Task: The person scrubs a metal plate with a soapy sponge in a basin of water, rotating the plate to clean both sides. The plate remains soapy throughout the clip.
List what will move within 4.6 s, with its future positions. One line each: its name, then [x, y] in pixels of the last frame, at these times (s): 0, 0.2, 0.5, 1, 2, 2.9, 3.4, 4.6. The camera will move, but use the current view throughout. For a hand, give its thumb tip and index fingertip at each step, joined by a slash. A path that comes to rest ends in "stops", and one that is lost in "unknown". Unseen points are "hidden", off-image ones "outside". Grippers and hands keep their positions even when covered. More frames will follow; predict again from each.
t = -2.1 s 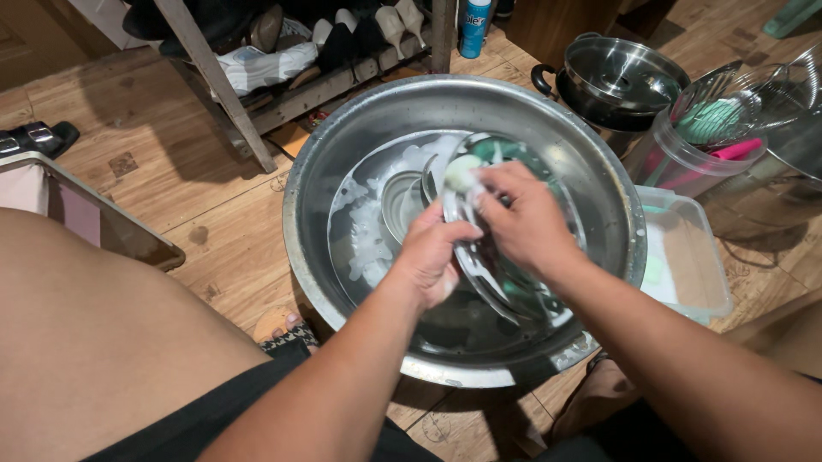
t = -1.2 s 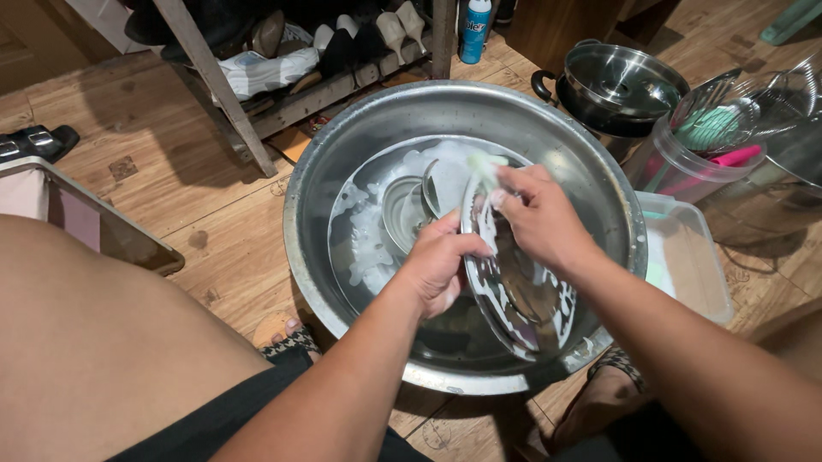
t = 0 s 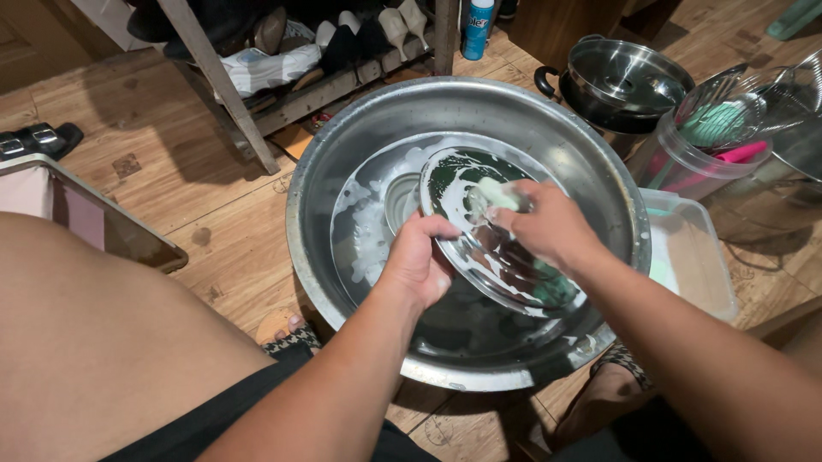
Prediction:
round metal plate: [503, 231] [496, 225] [494, 219] [505, 224] [482, 231] [486, 224] [479, 220] [482, 226]
soapy pale green sponge: [493, 199] [474, 210] [530, 197] [562, 172] [535, 180] [522, 184] [489, 221] [455, 229]
left hand: [453, 230]/[457, 191] [444, 235]/[448, 190] [435, 231]/[436, 189] [447, 227]/[463, 221] [403, 204]/[409, 207] [417, 198]/[420, 200] [409, 195]/[414, 197] [417, 194]/[420, 201]
right hand: [489, 213]/[505, 190] [487, 230]/[481, 212] [534, 206]/[550, 187] [568, 188]/[571, 174] [543, 194]/[546, 179] [532, 204]/[539, 186] [498, 229]/[497, 220] [474, 246]/[465, 236]

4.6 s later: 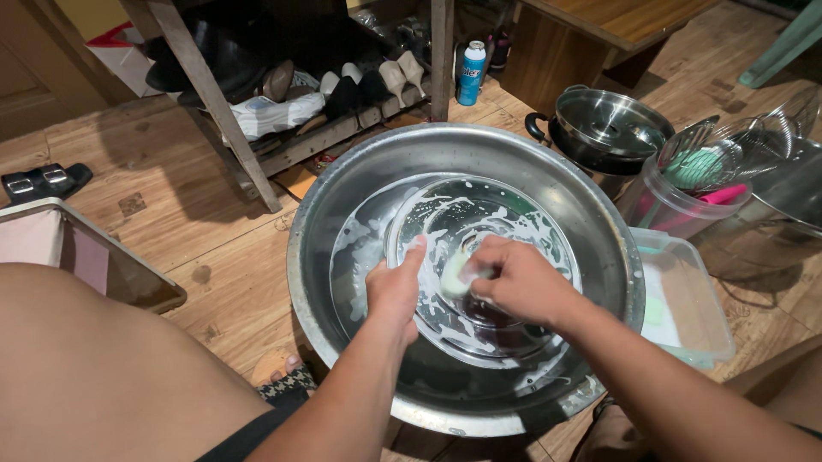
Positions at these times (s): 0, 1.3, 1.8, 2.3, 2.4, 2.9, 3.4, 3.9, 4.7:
soapy pale green sponge: [457, 272] [473, 244] [491, 267] [461, 279] [476, 283] [459, 266] [506, 261] [469, 289] [489, 285]
right hand: [476, 289]/[466, 279] [483, 268]/[477, 245] [504, 264]/[505, 264] [473, 294]/[471, 281] [486, 291]/[488, 282] [471, 291]/[463, 268] [508, 272]/[518, 258] [481, 301]/[470, 284] [508, 290]/[498, 277]

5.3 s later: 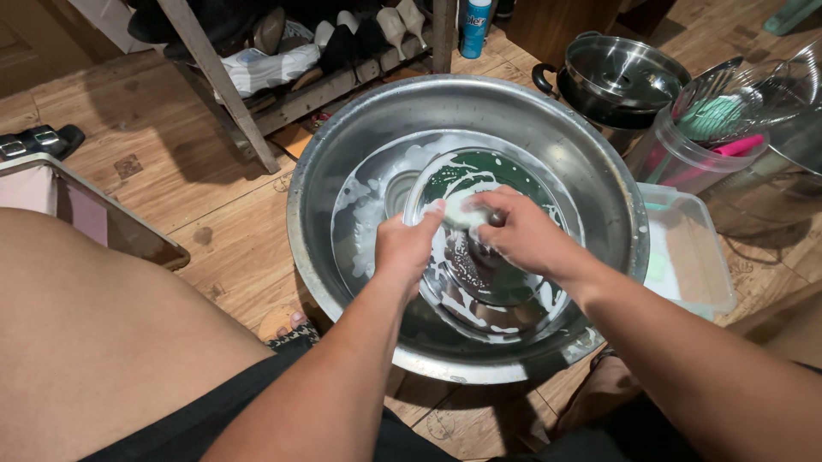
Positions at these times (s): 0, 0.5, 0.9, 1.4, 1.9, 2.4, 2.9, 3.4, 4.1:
round metal plate: [489, 244] [495, 240] [498, 253] [491, 246] [480, 245] [470, 231] [466, 228] stops
soapy pale green sponge: [466, 210] [510, 180] [475, 203] [514, 224] [468, 247] [516, 245] [446, 253] [473, 257] [502, 251]
left hand: [442, 204]/[445, 209] [443, 203]/[445, 206] [447, 209]/[447, 216] [435, 204]/[435, 214] [428, 206]/[425, 219] [418, 198]/[420, 208] [414, 197]/[417, 207] stops
right hand: [476, 232]/[464, 210] [512, 200]/[523, 179] [491, 223]/[486, 202] [508, 229]/[523, 224] [474, 267]/[473, 260] [507, 243]/[523, 239] [456, 272]/[447, 263] [477, 261]/[481, 256] [498, 256]/[509, 245]

